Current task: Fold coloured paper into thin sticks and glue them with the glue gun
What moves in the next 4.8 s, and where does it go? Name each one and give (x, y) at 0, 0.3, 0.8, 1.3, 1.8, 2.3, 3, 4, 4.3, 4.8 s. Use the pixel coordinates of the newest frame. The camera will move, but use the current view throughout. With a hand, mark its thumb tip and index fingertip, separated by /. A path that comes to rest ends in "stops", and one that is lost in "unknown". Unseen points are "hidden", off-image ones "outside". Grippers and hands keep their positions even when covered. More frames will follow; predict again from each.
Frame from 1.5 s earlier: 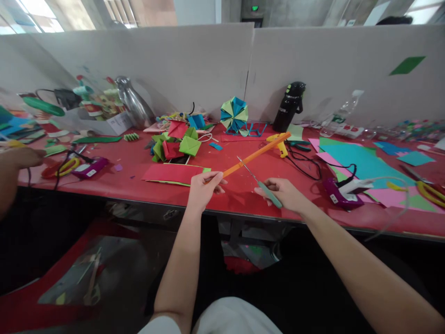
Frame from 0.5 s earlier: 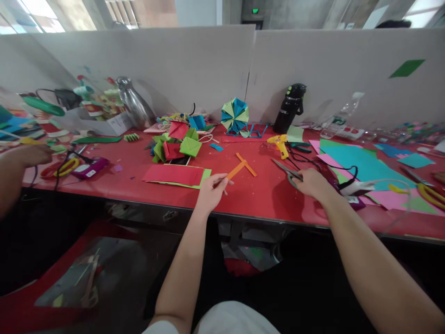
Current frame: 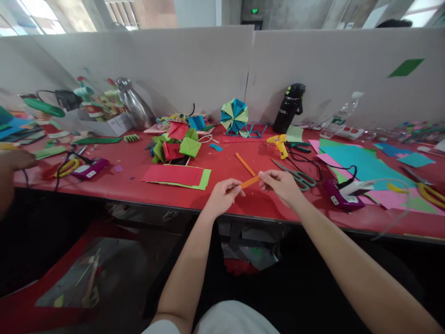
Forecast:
orange paper strip: (250, 182) (249, 180) (230, 182) (226, 176) (232, 178) (242, 178) (229, 181) (235, 193) (235, 192) (248, 186)
left hand: (243, 187)/(244, 188) (238, 188)/(240, 188) (227, 177)/(221, 173) (231, 172)/(228, 173) (227, 170)/(224, 174) (237, 173)/(233, 177) (234, 173)/(231, 175) (236, 178)/(234, 176) (240, 180)/(238, 180) (238, 181)/(242, 179)
right hand: (260, 172)/(260, 181) (263, 169)/(265, 180) (246, 183)/(251, 190) (240, 185)/(243, 192) (246, 183)/(249, 186) (251, 177)/(251, 179) (241, 190)/(244, 197) (241, 207)/(231, 198) (239, 207)/(234, 203) (258, 179)/(255, 182)

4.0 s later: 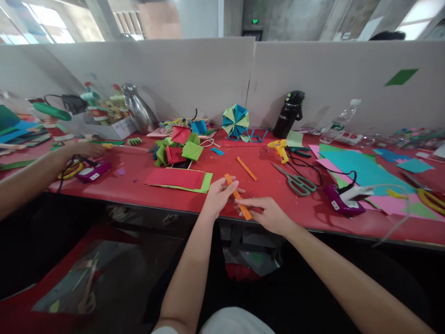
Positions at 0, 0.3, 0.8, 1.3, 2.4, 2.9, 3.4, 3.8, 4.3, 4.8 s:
orange paper strip: (238, 197) (238, 196) (250, 191) (257, 194) (255, 188) (252, 192) (249, 192) (245, 187) (237, 183) (237, 185)
left hand: (239, 182)/(237, 180) (243, 184)/(240, 184) (241, 185)/(245, 183) (256, 198)/(257, 203) (241, 179)/(243, 189) (244, 182)/(245, 191) (240, 180)/(244, 186) (236, 178)/(235, 177) (226, 174)/(224, 174) (220, 172)/(221, 174)
right hand: (244, 211)/(234, 202) (242, 211)/(236, 206) (260, 183)/(257, 187) (256, 182)/(261, 200) (255, 189)/(258, 197) (255, 189)/(256, 192) (253, 190)/(251, 188) (253, 188)/(252, 188) (253, 188)/(251, 191) (251, 191)/(249, 197)

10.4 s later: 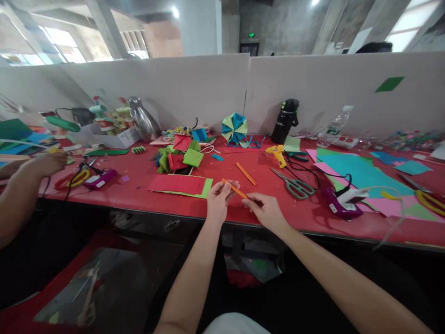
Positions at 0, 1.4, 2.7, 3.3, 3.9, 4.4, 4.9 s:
orange paper strip: (236, 190) (237, 189) (247, 193) (241, 192) (241, 194) (239, 191) (238, 190)
left hand: (231, 183)/(231, 182) (237, 185)/(236, 184) (251, 196)/(251, 190) (237, 187)/(232, 184) (242, 193)/(236, 189) (241, 189)/(234, 187) (235, 187)/(229, 182)

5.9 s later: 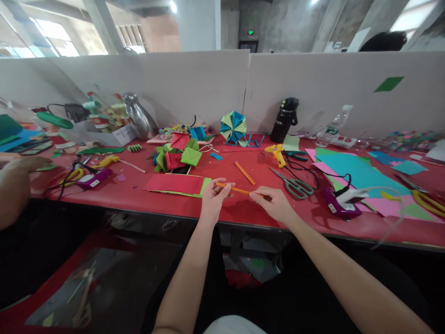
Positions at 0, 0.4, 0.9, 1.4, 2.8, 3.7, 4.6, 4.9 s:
orange paper strip: (236, 189) (235, 189) (235, 191) (232, 192) (235, 194) (228, 181) stops
orange paper strip: (245, 173) (245, 173) (245, 173) (245, 173) (243, 176) (235, 190) stops
left hand: (232, 185)/(225, 182) (231, 185)/(225, 179) (232, 185)/(223, 175) (232, 186)/(226, 183) (238, 191)/(233, 186) (225, 182)/(225, 177) (219, 181)/(223, 180) (222, 183)/(224, 181)
right hand: (251, 195)/(251, 201) (250, 197)/(247, 196) (245, 202)/(246, 206) (241, 204)/(241, 206) (250, 189)/(246, 188) (250, 201)/(246, 198) stops

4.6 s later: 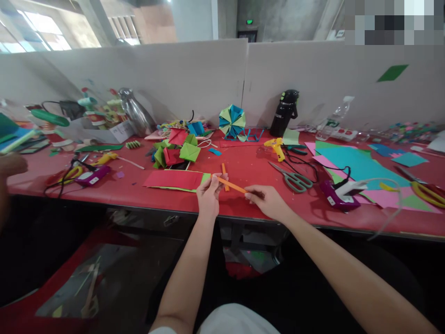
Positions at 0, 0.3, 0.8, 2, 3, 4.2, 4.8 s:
orange paper strip: (232, 186) (234, 186) (244, 190) (231, 185) (234, 185) (227, 182) (226, 186)
left hand: (218, 176)/(221, 175) (220, 178)/(222, 176) (230, 180)/(231, 181) (232, 180)/(232, 181) (236, 183)/(232, 180) (239, 184)/(235, 181) (221, 174)/(225, 177)
right hand: (245, 195)/(242, 194) (248, 195)/(245, 195) (259, 198)/(255, 197) (241, 194)/(239, 195) (242, 193)/(242, 199) (243, 193)/(243, 200) (241, 197)/(243, 204)

